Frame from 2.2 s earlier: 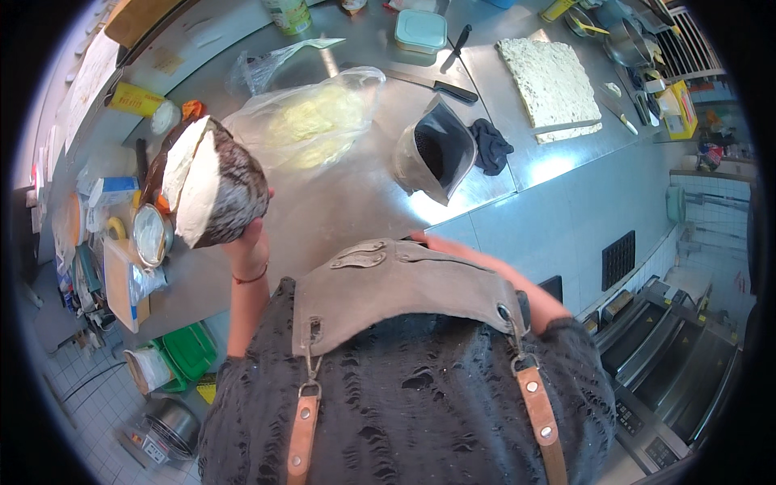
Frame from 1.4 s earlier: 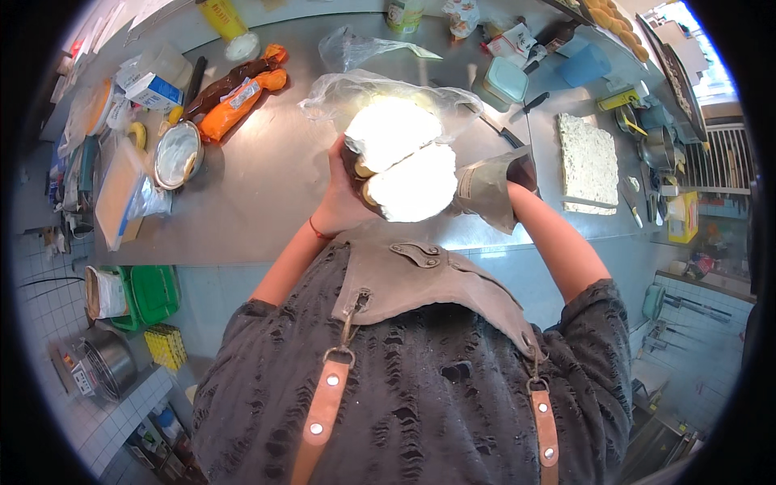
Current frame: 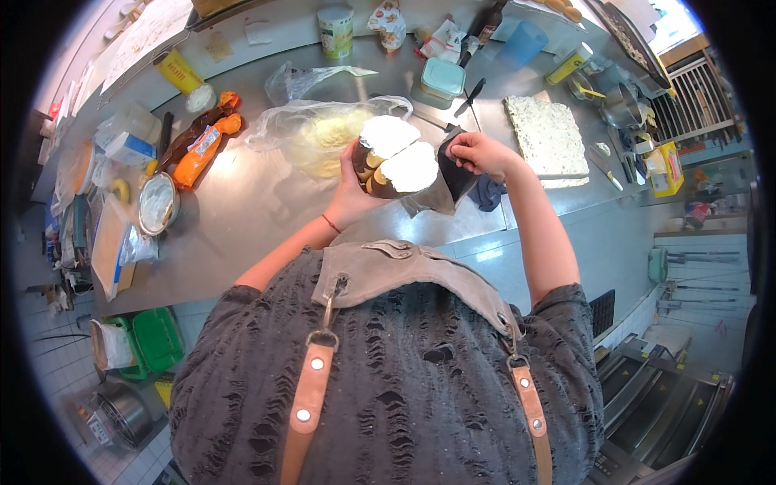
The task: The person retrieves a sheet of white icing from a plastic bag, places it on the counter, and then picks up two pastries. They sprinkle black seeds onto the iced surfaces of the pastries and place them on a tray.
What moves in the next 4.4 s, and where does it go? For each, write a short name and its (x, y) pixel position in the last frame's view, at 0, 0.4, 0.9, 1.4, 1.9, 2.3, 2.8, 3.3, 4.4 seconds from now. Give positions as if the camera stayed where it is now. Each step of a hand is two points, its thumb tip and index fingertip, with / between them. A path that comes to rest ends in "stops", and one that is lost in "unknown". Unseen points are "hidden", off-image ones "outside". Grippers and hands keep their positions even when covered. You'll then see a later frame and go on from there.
pair of chocolate pastry halves with white cream: (395, 158) (393, 147) (383, 135) stops
left hand: (400, 197)/(358, 138) (403, 182)/(353, 133) (397, 168)/(345, 125) (397, 166)/(339, 125) (398, 164)/(337, 125) (396, 164)/(335, 127) (394, 169)/(335, 129) stops
right hand: (451, 151)/(448, 156) (424, 115)/(418, 123) (401, 123)/(394, 122) (419, 106)/(410, 106) (410, 117)/(403, 116) (418, 118)/(410, 115) (411, 110)/(401, 108) (404, 102)/(395, 101) (378, 92)/(363, 93)

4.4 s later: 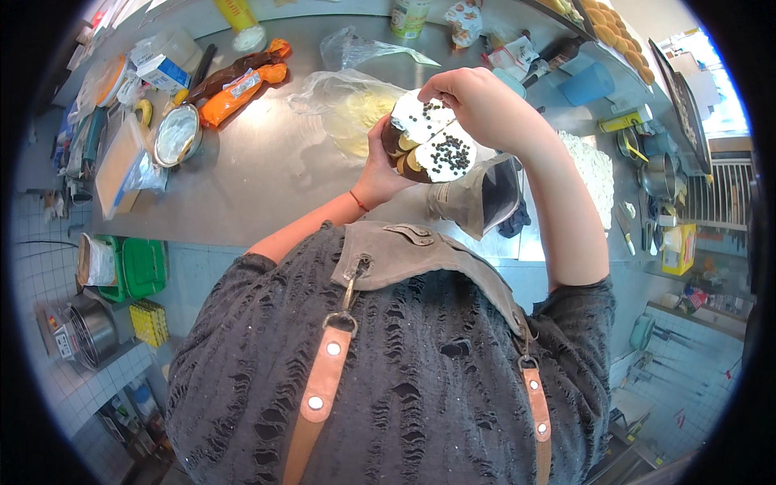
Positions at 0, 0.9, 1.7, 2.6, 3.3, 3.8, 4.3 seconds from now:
pair of chocolate pastry halves with white cream: (429, 137) (426, 136) (424, 137) (321, 131) (266, 152) (242, 151) (298, 145)
left hand: (435, 180)/(388, 114) (434, 180)/(391, 114) (435, 179)/(388, 116) (338, 163)/(281, 131) (281, 189)/(256, 166) (274, 183)/(213, 159) (323, 181)/(253, 140)
right hand: (449, 96)/(432, 91) (460, 48)/(415, 65) (442, 65)/(412, 65) (437, 231)/(433, 224) (389, 250)/(396, 248) (368, 216)/(369, 213) (329, 123)/(338, 111)

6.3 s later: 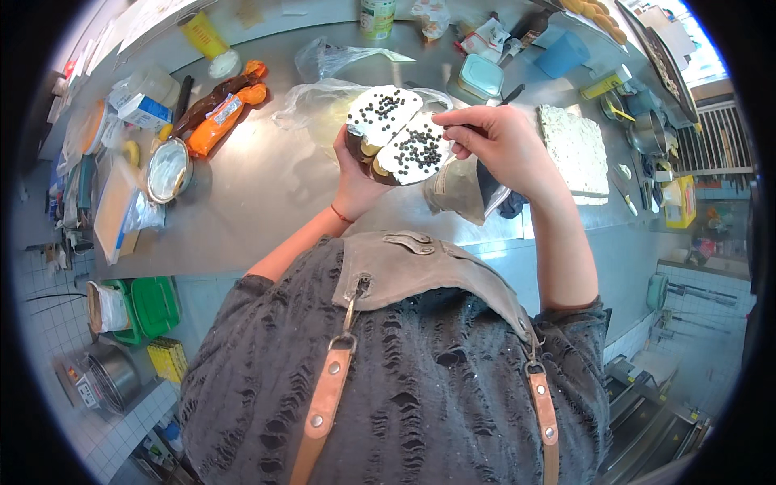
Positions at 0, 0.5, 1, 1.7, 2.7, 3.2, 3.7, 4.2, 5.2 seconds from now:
right hand: (452, 133)/(438, 121) (447, 124)/(427, 111) (436, 121)/(420, 111) (416, 106)/(398, 96) (405, 97)/(381, 80) (411, 87)/(378, 67) (406, 70)/(376, 53) (479, 177)/(476, 177) (490, 173)/(484, 171)

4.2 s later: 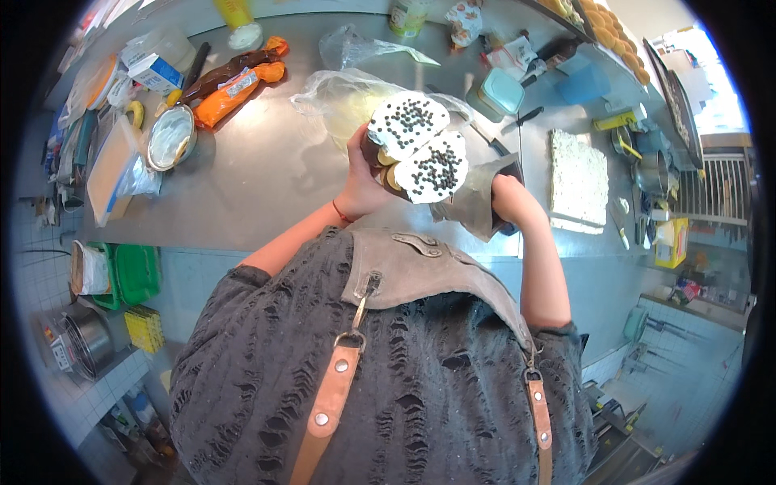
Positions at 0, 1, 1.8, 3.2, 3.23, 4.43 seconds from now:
right hand: (489, 193)/(485, 192) (500, 191)/(495, 188) (500, 132)/(488, 114) (449, 91)/(434, 88) (450, 91)/(434, 88) (418, 79)/(399, 75)

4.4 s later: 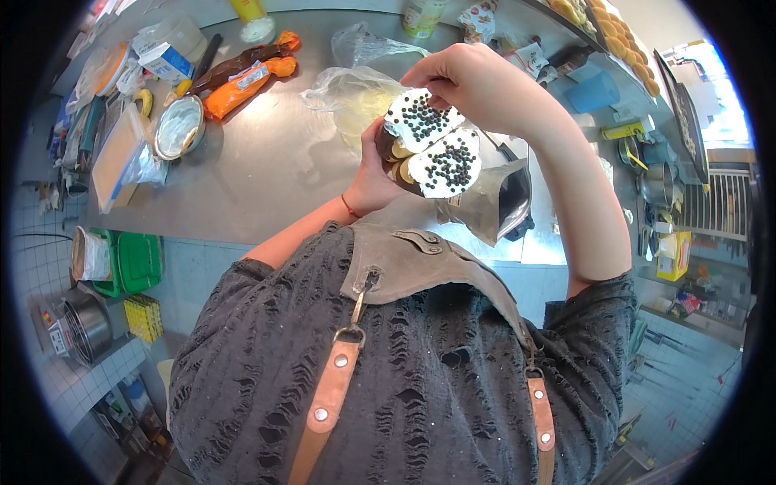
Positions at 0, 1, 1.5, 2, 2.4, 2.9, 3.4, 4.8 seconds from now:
pair of chocolate pastry halves with white cream: (429, 143) (424, 134) (419, 128) (417, 127) (416, 125) (416, 127) (421, 132) (419, 133)
left hand: (436, 191)/(390, 116) (436, 181)/(383, 109) (435, 167)/(390, 106) (432, 162)/(387, 104) (433, 169)/(379, 103) (433, 169)/(380, 102) (434, 175)/(381, 107) (433, 175)/(387, 110)
right hand: (433, 81)/(413, 76) (468, 141)/(454, 134) (453, 131)/(430, 117) (458, 133)/(441, 104) (452, 150)/(436, 101) (454, 152)/(437, 94) (455, 120)/(451, 72) (450, 204)/(456, 155)

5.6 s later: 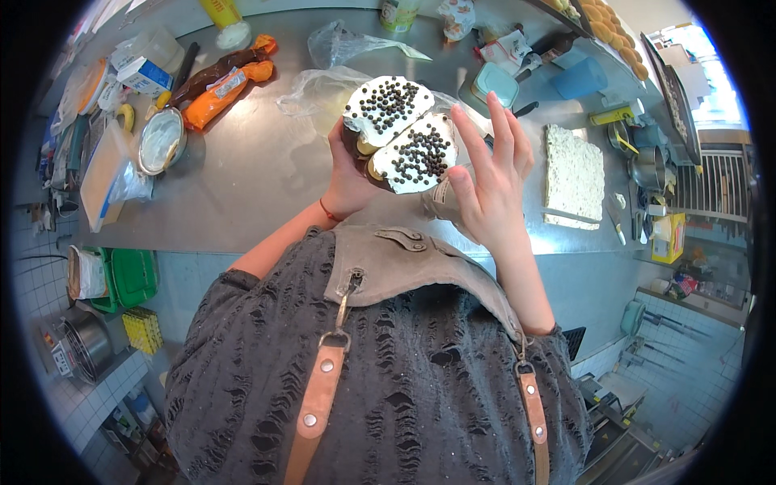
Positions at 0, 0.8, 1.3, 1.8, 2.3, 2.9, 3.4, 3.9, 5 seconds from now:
right hand: (439, 168)/(453, 116) (457, 192)/(457, 193) (442, 210)/(442, 208) (502, 164)/(507, 155) (460, 142)/(451, 119) (466, 151)/(434, 108) (471, 151)/(462, 115) (458, 156)/(456, 116) (470, 180)/(484, 147)

